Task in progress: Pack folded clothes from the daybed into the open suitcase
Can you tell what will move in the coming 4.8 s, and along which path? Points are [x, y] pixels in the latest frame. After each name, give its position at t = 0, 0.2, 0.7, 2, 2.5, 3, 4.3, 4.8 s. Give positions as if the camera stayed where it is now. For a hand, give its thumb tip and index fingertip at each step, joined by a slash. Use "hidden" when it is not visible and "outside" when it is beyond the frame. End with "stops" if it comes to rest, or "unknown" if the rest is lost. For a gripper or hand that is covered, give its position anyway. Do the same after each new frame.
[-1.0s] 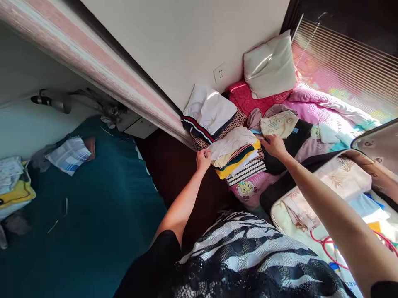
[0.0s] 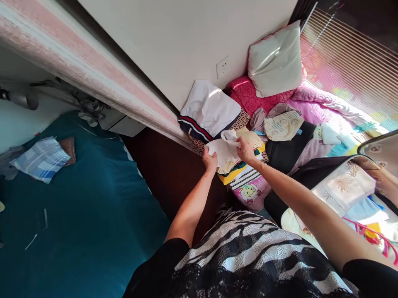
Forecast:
off-white folded garment: [224, 151] [232, 148] [369, 214] [381, 213] stops
beige folded garment: [250, 141] [250, 141] [250, 141] [250, 141] [234, 150] [233, 151] [271, 166] [318, 240]
left hand: [214, 153]/[212, 148] [216, 157]/[211, 151] [342, 198]/[338, 186] [230, 170]/[225, 157] [216, 154]/[212, 155] [218, 148]/[212, 150] [239, 160]/[235, 156] [303, 213]/[302, 207]
right hand: [239, 148]/[236, 143] [258, 150]/[261, 145] outside [314, 174]/[315, 164] [252, 135]/[257, 135] [239, 137]/[245, 130] [309, 169]/[312, 163] unknown

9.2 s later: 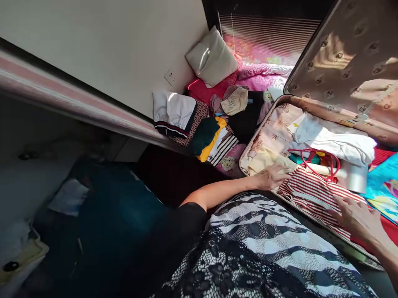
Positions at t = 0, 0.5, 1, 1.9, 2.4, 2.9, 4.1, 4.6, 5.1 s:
dark green garment: [204, 136] [203, 134] [206, 138] [199, 132] [315, 161] outside [388, 169] [392, 169] [392, 169]
left hand: [279, 179]/[289, 180] [191, 140]/[191, 142] [197, 144]/[195, 143] [192, 137]/[184, 134] [301, 151]/[291, 136] [397, 152]/outside [264, 158]/[268, 156] [196, 141]/[193, 142] [200, 150]/[195, 152]

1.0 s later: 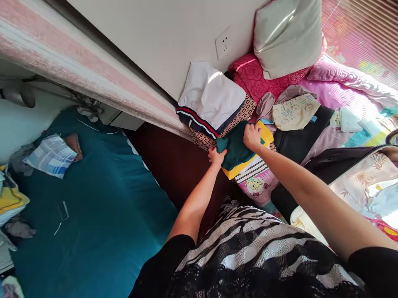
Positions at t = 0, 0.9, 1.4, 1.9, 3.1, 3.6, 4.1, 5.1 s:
dark green garment: [236, 146] [245, 150] outside outside outside outside stops
yellow garment: [246, 163] [246, 163] [246, 163] [246, 163] [246, 163] [246, 148] [240, 149] [243, 150]
left hand: [226, 151]/[222, 147] [239, 159]/[225, 149] outside/[395, 223] outside [327, 220]/[332, 218] [230, 152]/[225, 151] [228, 161]/[219, 158] unknown
right hand: [244, 135]/[245, 129] [271, 153]/[271, 145] outside outside outside [382, 195]/[382, 176] [261, 137]/[266, 127] [253, 132]/[256, 129]

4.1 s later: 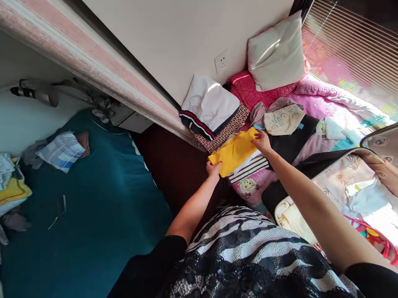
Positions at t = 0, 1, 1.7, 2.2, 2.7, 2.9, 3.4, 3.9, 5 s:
yellow garment: [235, 151] [237, 153] [232, 152] [234, 153] [233, 149] [241, 149] [328, 205] [359, 238] [360, 235]
right hand: [253, 141]/[259, 132] [246, 136]/[250, 134] [236, 151]/[235, 149] [244, 140]/[251, 133] [234, 151]/[232, 150] [241, 148]/[244, 146] [346, 212]/[358, 217] [384, 269]/[397, 272] [290, 174]/[294, 165]

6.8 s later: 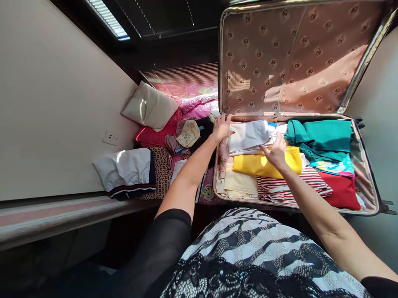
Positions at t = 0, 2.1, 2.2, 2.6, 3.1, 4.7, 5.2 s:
white garment with red lettering: [178, 171] [157, 194] [162, 193] [218, 172] [261, 182] [252, 178] [252, 178]
right hand: [261, 142]/[271, 135] [176, 196]/[174, 198] [175, 196]/[172, 195] [239, 173]/[249, 167] [274, 190]/[274, 172] [179, 169]/[181, 166] unknown

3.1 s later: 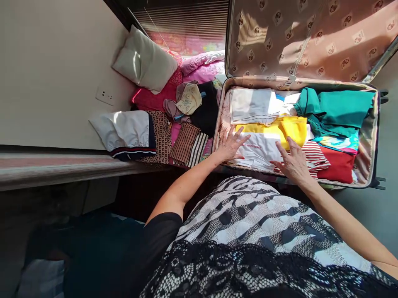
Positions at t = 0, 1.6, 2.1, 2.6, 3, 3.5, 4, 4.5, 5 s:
white garment with red lettering: [260, 151] [251, 148] stops
brown striped garment: [184, 142] [176, 138] [174, 139] [182, 142] [252, 125] [320, 165] [315, 162] [311, 159] [309, 163]
left hand: [240, 158]/[248, 138] [193, 156]/[181, 143] [177, 154]/[173, 145] [180, 156]/[180, 147] [221, 149]/[233, 135] [289, 177]/[297, 169] [287, 159]/[296, 153] [294, 175]/[309, 165] [249, 153]/[246, 149]
right hand: [271, 161]/[274, 144] [178, 136]/[180, 133] unknown

